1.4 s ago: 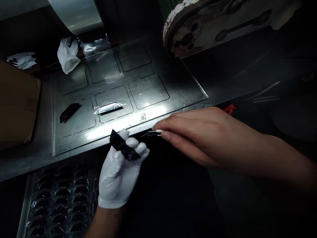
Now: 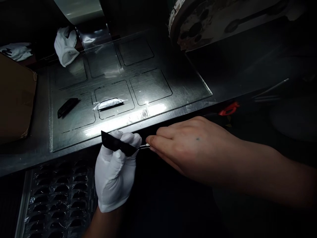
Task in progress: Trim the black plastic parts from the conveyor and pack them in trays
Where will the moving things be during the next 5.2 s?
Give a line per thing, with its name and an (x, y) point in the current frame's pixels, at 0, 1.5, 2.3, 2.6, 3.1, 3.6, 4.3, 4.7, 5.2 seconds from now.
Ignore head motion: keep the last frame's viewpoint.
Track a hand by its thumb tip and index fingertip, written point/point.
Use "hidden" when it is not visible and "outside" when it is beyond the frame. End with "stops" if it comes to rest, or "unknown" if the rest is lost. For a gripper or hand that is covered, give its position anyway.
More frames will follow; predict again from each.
craft knife marked A06: (147, 145) (187, 83) (187, 83) (187, 83) (187, 83) (187, 83) (182, 85) (179, 86) (115, 89)
orange air blow gun: (229, 109) hidden hidden (271, 124) (234, 108) stops
black plastic part: (118, 144) hidden hidden hidden (147, 151) (134, 150) (106, 91) stops

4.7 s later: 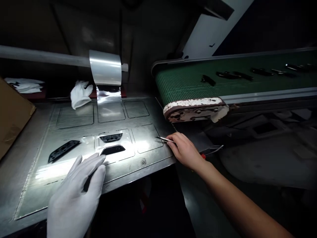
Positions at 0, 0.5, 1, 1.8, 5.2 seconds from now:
craft knife marked A06: (167, 140) (122, 137) (153, 137) (162, 139) (165, 140)
black plastic part: (112, 150) (112, 150) (112, 150) (108, 155) hidden
left hand: (104, 168)/(104, 157) (93, 145)/(96, 137) (100, 146)/(102, 142) (106, 157)/(111, 158) unknown
right hand: (171, 143)/(168, 140) (124, 140)/(119, 137) (157, 138)/(152, 135) (176, 141)/(171, 136) (207, 180)/(198, 177)

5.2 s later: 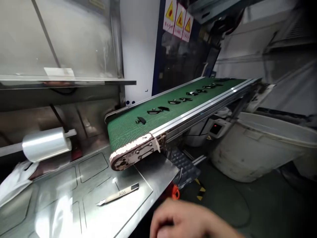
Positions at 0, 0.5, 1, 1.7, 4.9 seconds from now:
craft knife marked A06: (119, 194) (119, 194) (119, 194) (119, 194) (107, 222)
black plastic part: (141, 120) (122, 165) outside outside hidden
right hand: (154, 236)/(152, 233) (129, 124)/(131, 120) outside outside (103, 228)/(97, 224)

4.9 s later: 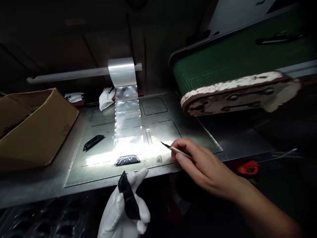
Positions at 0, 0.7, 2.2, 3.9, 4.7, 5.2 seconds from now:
craft knife marked A06: (178, 151) (160, 205) (167, 219) (176, 187) (171, 207) (175, 219)
black plastic part: hidden (151, 215) (158, 218) (159, 212) (158, 211) (159, 209)
right hand: (175, 153)/(168, 147) (166, 214)/(155, 202) (174, 228)/(161, 215) (186, 192)/(177, 186) (184, 215)/(174, 207) (187, 223)/(182, 223)

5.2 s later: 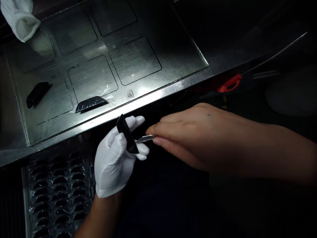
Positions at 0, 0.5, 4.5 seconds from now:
craft knife marked A06: (148, 138) (144, 129) outside
black plastic part: (127, 134) (124, 131) (90, 128)
left hand: (120, 130)/(134, 120) (115, 129)/(126, 120) unknown
right hand: (158, 138)/(156, 140) (156, 132)/(156, 133) (98, 132)/(92, 128)

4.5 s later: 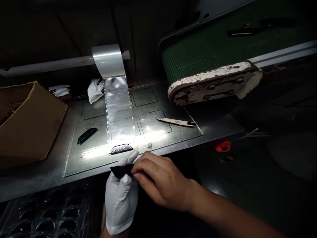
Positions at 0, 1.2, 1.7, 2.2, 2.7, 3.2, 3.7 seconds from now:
craft knife marked A06: (176, 122) (171, 120) (117, 134) (166, 130) (175, 117) (174, 120) (174, 120)
black plastic part: (121, 149) (121, 149) (121, 149) (121, 149) (119, 144) (99, 194) hidden
black plastic part: (123, 171) (122, 135) stops
right hand: (138, 179)/(134, 175) (178, 123)/(176, 119) (127, 137)/(124, 136) (174, 130)/(168, 128) (178, 120)/(173, 114) (169, 139)/(165, 127) (139, 175)/(137, 172)

